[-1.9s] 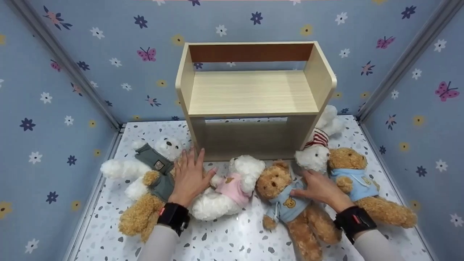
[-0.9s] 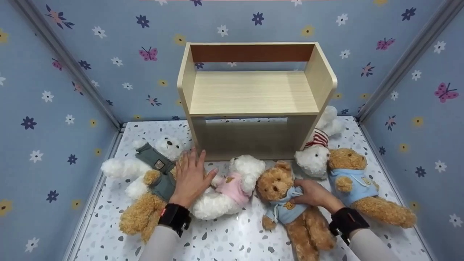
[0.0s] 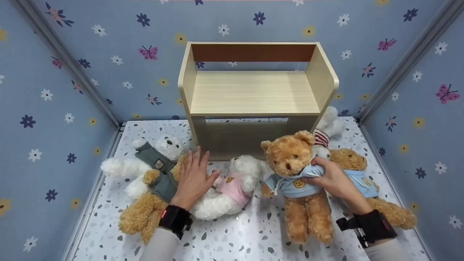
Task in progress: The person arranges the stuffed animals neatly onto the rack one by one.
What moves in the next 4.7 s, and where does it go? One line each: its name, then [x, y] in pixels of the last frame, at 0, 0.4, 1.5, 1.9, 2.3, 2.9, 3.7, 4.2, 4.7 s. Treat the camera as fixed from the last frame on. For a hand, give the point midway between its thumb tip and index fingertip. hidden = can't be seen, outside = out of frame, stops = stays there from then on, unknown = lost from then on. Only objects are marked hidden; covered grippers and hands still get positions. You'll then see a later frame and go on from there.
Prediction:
brown teddy bear in light blue hoodie: [299, 184] [302, 161] [291, 58] [288, 57] [283, 63] [285, 63] stops
left hand: [208, 158] [210, 159] [209, 162] [208, 163] [208, 162] [209, 163] [226, 173] [231, 187] [227, 186]
right hand: [301, 172] [308, 149] [303, 46] [298, 46] [293, 51] [301, 52] [314, 69] [321, 109] [313, 137]

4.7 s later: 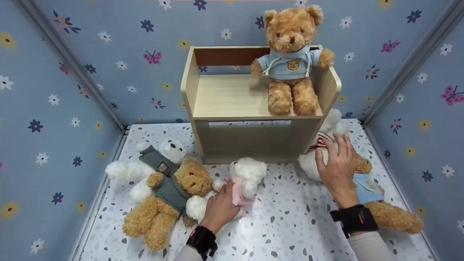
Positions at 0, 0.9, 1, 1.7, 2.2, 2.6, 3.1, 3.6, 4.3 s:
white teddy bear in pink shirt: [238, 191] [238, 186] [238, 186] [240, 185] [245, 185] [248, 184] [252, 187] [253, 190] [256, 189]
left hand: [230, 189] [234, 184] [235, 184] [236, 184] [239, 183] [245, 184] [240, 180] [226, 173] [243, 181]
right hand: [317, 141] [302, 160] [299, 162] [273, 175] [251, 176] [256, 173] [260, 172] [262, 171] [263, 169]

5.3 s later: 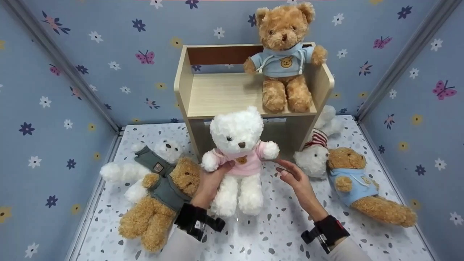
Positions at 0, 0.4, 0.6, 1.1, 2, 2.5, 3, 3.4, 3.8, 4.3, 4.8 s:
white teddy bear in pink shirt: [241, 162] [241, 135] [240, 121] [238, 89] [239, 71] [246, 65] stops
left hand: [224, 154] [223, 126] [223, 112] [220, 84] [220, 66] [226, 63] [224, 71] [217, 87] [209, 133] [178, 164] [171, 185]
right hand: [276, 163] [280, 167] [280, 168] [282, 170] stops

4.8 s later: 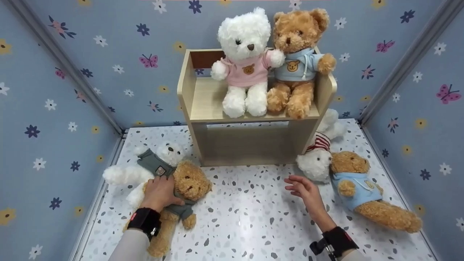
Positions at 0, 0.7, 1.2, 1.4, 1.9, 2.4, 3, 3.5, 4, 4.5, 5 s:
tan teddy bear in dark green shirt: [174, 203] [180, 203] [196, 196] [201, 190] [205, 180] [202, 165] [203, 136] [206, 114] [207, 101] [208, 84] [211, 82]
left hand: [173, 188] [175, 185] [192, 173] [194, 167] [194, 156] [187, 144] [184, 112] [188, 91] [189, 79] [191, 62] [191, 58]
right hand: [285, 176] [279, 177] [268, 177] [266, 177] [278, 174] [292, 170] [279, 168] [238, 145] [223, 135] [232, 140] [244, 148]

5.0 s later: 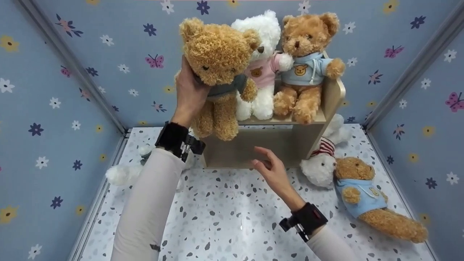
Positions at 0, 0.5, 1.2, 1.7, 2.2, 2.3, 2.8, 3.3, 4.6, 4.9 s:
tan teddy bear in dark green shirt: [218, 85] [220, 79] [214, 80] [214, 74] [214, 67] stops
white teddy bear in dark green sweater: [141, 163] [141, 163] [141, 163] [141, 163] [141, 163] [141, 163] [141, 163] [141, 163] [158, 169] [162, 172]
left hand: [199, 60] [201, 57] [214, 92] [209, 76] [207, 69] [208, 69] [217, 110] [199, 149] [137, 153] [148, 166]
right hand: [249, 152] [250, 154] [252, 157] [254, 160] [260, 160] [261, 159] [273, 158] [281, 161] [283, 168] [286, 169]

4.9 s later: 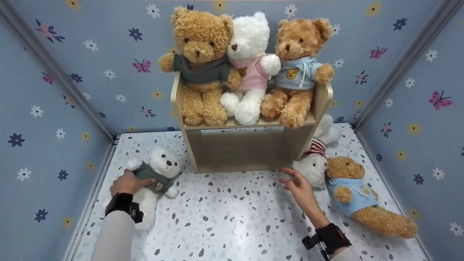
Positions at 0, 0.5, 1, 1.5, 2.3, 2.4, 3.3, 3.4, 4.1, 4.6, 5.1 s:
white teddy bear in dark green sweater: [152, 181] [153, 186] [159, 191] [179, 194] [196, 192] [199, 190] [212, 183] [212, 183] [217, 183] [214, 175] [215, 166]
left hand: [138, 173] [140, 181] [146, 185] [167, 190] [189, 187] [191, 187] [202, 179] [202, 179] [207, 178] [202, 171] [203, 162]
right hand: [278, 171] [278, 173] [279, 171] [261, 174] [234, 181] [234, 180] [235, 177] [236, 176] [236, 172] [239, 170] [232, 168]

